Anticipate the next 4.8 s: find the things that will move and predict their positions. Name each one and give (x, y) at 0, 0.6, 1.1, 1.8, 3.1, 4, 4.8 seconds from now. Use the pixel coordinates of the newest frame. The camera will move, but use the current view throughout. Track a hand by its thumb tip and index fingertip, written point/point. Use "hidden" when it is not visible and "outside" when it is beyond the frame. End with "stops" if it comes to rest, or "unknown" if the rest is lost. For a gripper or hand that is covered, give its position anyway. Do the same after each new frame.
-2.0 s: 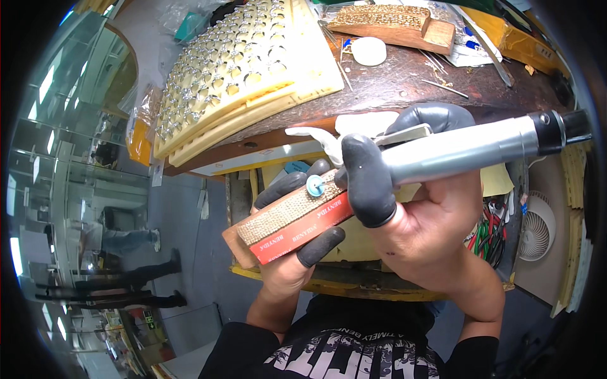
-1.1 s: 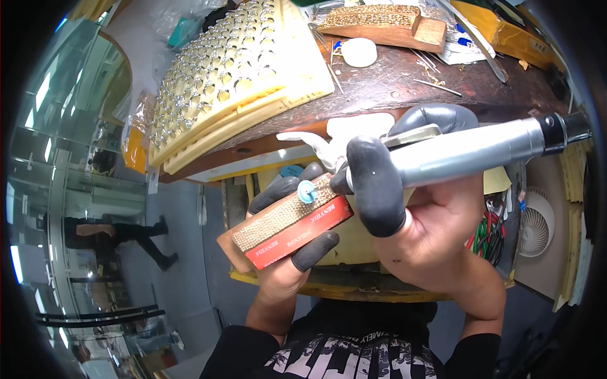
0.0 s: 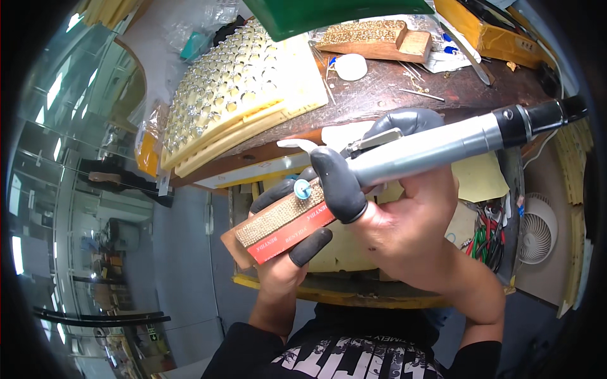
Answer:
right hand: (325, 179)/(339, 148) (324, 179)/(337, 155) (325, 179)/(338, 154) (324, 179)/(334, 153) (324, 175)/(344, 151) (329, 179)/(352, 148) (328, 179)/(351, 145)

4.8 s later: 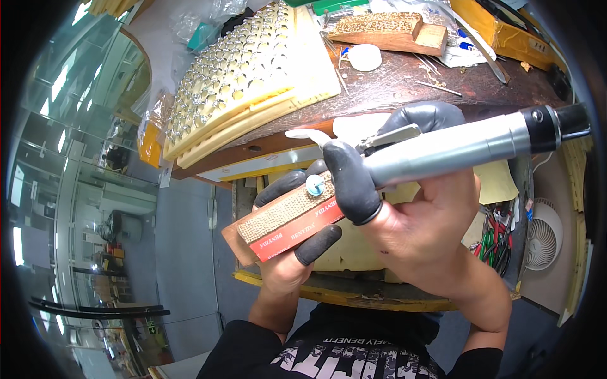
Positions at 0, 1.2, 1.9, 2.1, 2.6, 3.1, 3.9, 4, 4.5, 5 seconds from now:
right hand: (340, 171)/(366, 136) (341, 173)/(367, 143) (335, 168)/(357, 139) (337, 169)/(359, 140) (334, 172)/(356, 143) (332, 170)/(356, 146) (339, 169)/(362, 136) (338, 171)/(363, 133) (341, 169)/(354, 148) (341, 173)/(354, 152)

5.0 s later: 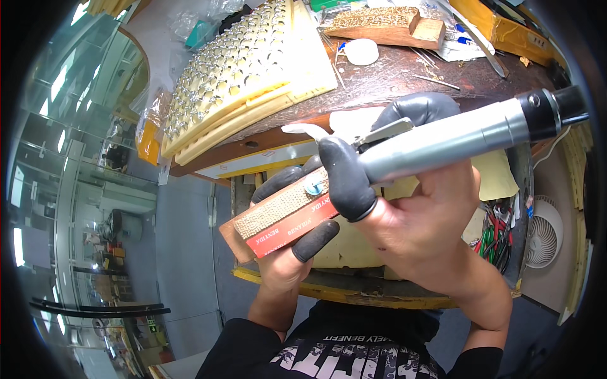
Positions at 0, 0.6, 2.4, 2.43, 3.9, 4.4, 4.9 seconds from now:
right hand: (337, 168)/(351, 146) (337, 173)/(358, 145) (333, 166)/(349, 148) (333, 167)/(348, 151) (336, 168)/(368, 129) (341, 163)/(353, 152) (341, 162)/(357, 157)

